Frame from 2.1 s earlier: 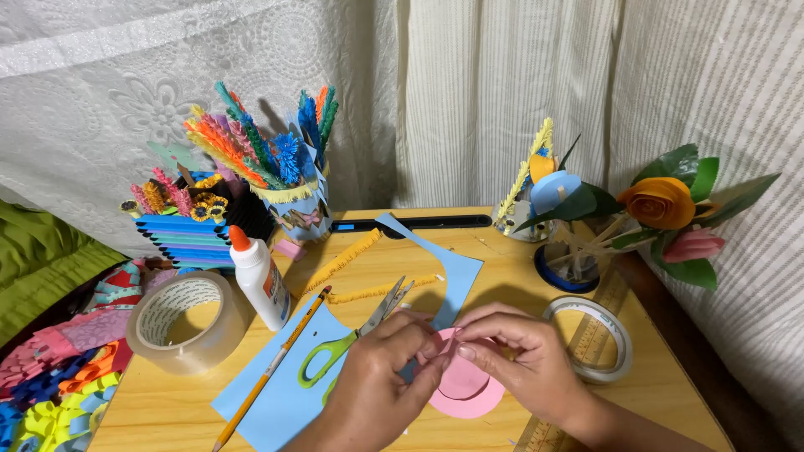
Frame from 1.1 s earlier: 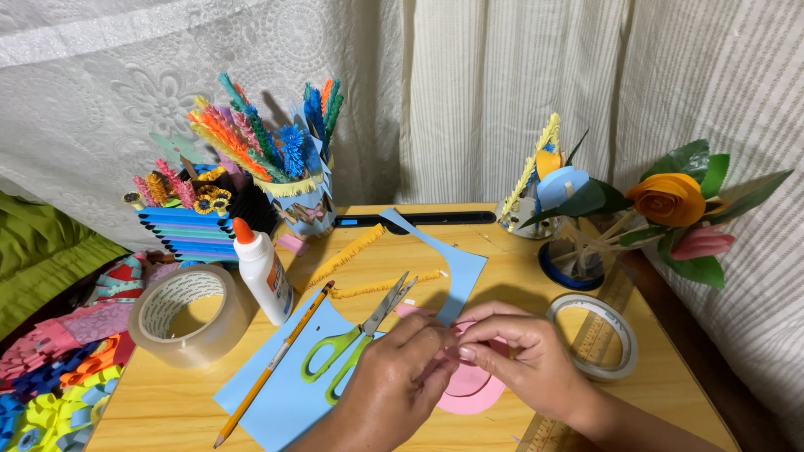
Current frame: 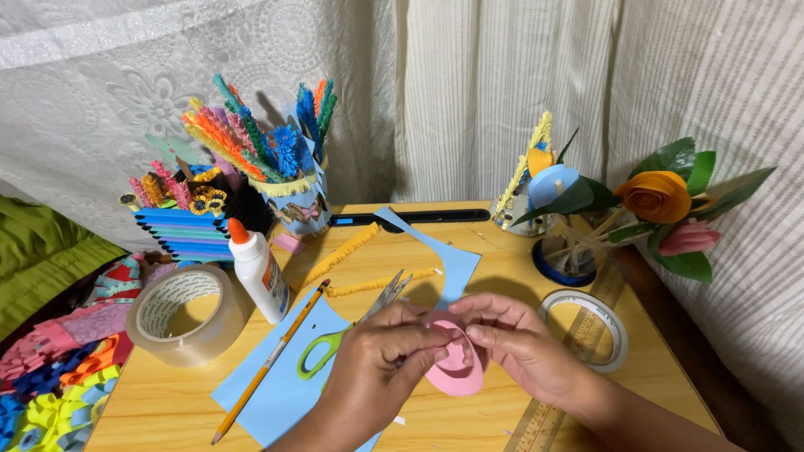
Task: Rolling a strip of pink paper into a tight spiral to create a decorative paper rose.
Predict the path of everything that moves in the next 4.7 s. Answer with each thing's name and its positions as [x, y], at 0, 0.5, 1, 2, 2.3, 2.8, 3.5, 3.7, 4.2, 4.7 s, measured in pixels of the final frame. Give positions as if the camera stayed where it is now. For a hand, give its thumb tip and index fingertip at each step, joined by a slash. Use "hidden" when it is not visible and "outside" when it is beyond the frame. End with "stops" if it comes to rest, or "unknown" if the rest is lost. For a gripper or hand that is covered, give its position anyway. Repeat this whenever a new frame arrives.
pink paper spiral: [455, 359] [462, 370] [474, 361] [471, 372] [464, 377] [476, 356] [469, 359] [468, 358] [478, 365] [471, 363]
left hand: [446, 348]/[457, 333] [449, 351]/[459, 328] [448, 347]/[457, 332] [445, 350]/[440, 348] [450, 347]/[443, 351] [445, 338]/[445, 337] [461, 327]/[467, 319] [463, 335]/[467, 322] [472, 335]/[477, 324] [462, 329]/[471, 320]
right hand: [469, 333]/[453, 311] [471, 329]/[452, 315] [462, 348]/[448, 320] [466, 333]/[463, 335] [446, 350]/[443, 332] [455, 331]/[459, 322] [468, 326]/[476, 317] [468, 328]/[478, 324] [468, 331]/[490, 328] [469, 334]/[483, 327]

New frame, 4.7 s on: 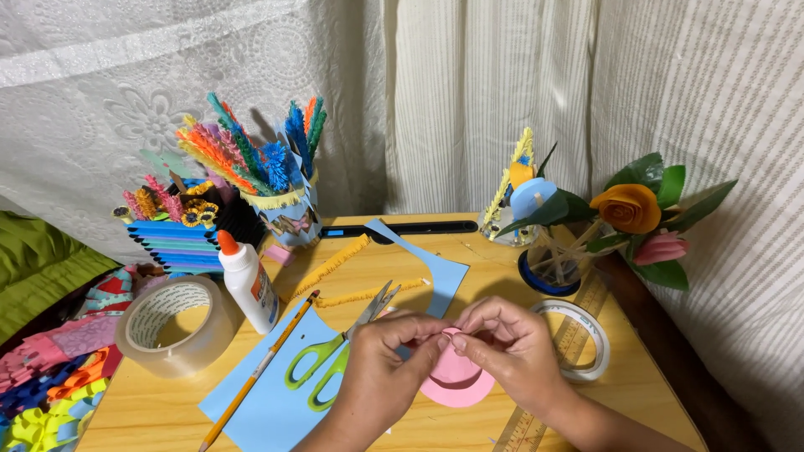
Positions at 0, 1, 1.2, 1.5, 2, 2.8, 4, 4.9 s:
left hand: [447, 337]/[456, 329] [450, 339]/[455, 332] [448, 338]/[451, 335] [445, 335]/[450, 326] [439, 332]/[444, 324] [444, 334]/[451, 330] [431, 336]/[431, 342] [434, 332]/[443, 325]
right hand: [454, 342]/[468, 335] [454, 340]/[454, 328] [454, 338]/[449, 329] [456, 338]/[441, 323] [454, 341]/[436, 318] [452, 341]/[451, 326] [451, 356]/[445, 333] [455, 353]/[446, 334]

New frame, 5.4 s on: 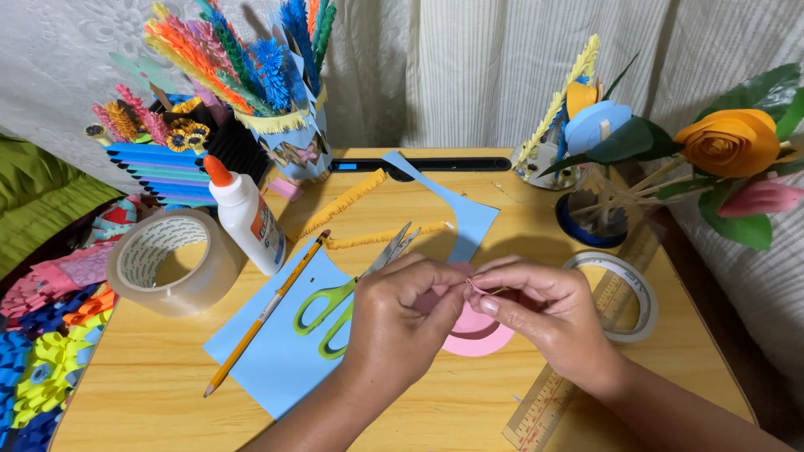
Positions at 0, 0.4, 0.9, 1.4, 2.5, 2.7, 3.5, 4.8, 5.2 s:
pink paper spiral: [474, 323] [477, 325] [468, 323] [465, 314] [468, 318] [470, 318] [470, 322] [484, 368] [485, 355]
left hand: [463, 286]/[469, 287] [469, 290]/[467, 292] [463, 282]/[452, 298] [456, 281]/[461, 280] [462, 280]/[463, 282] [468, 284]/[460, 292] [476, 301]/[436, 284] [509, 340]/[481, 276] [493, 313]/[489, 285]
right hand: [482, 306]/[472, 287] [483, 309]/[474, 290] [475, 304]/[466, 279] [475, 305]/[465, 266] [476, 304]/[463, 279] [478, 305]/[464, 281] [477, 324]/[455, 287] [477, 306]/[468, 246] [481, 300]/[474, 237]

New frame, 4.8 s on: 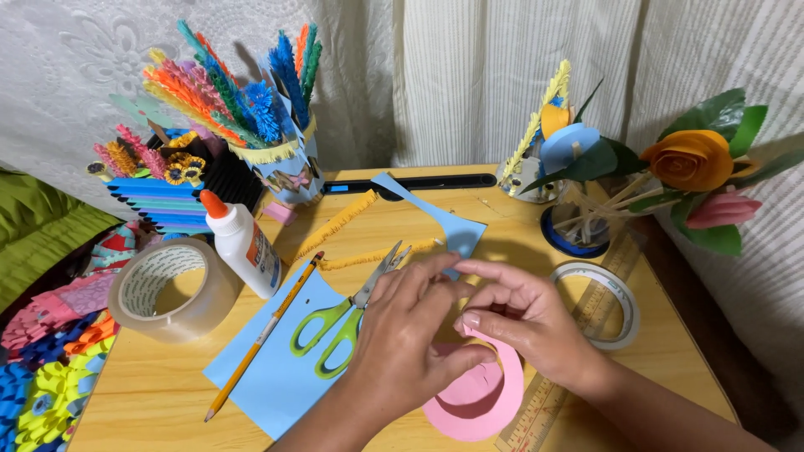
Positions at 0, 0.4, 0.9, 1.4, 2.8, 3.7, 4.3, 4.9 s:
pink paper spiral: [475, 383] [475, 370] [478, 360] [478, 350] [457, 346] [473, 352] [475, 360] [479, 356]
left hand: [497, 355]/[468, 294] [481, 330]/[476, 302] [477, 318]/[467, 294] [466, 311]/[469, 286] [471, 312]/[431, 293] [467, 312]/[445, 319] [479, 326]/[472, 310] [467, 317]/[455, 310]
right hand: [467, 322]/[457, 264] [470, 316]/[462, 255] [471, 318]/[467, 247] [472, 315]/[474, 240] [487, 331]/[469, 232] [466, 312]/[462, 245] [473, 306]/[466, 235] [458, 323]/[470, 235]

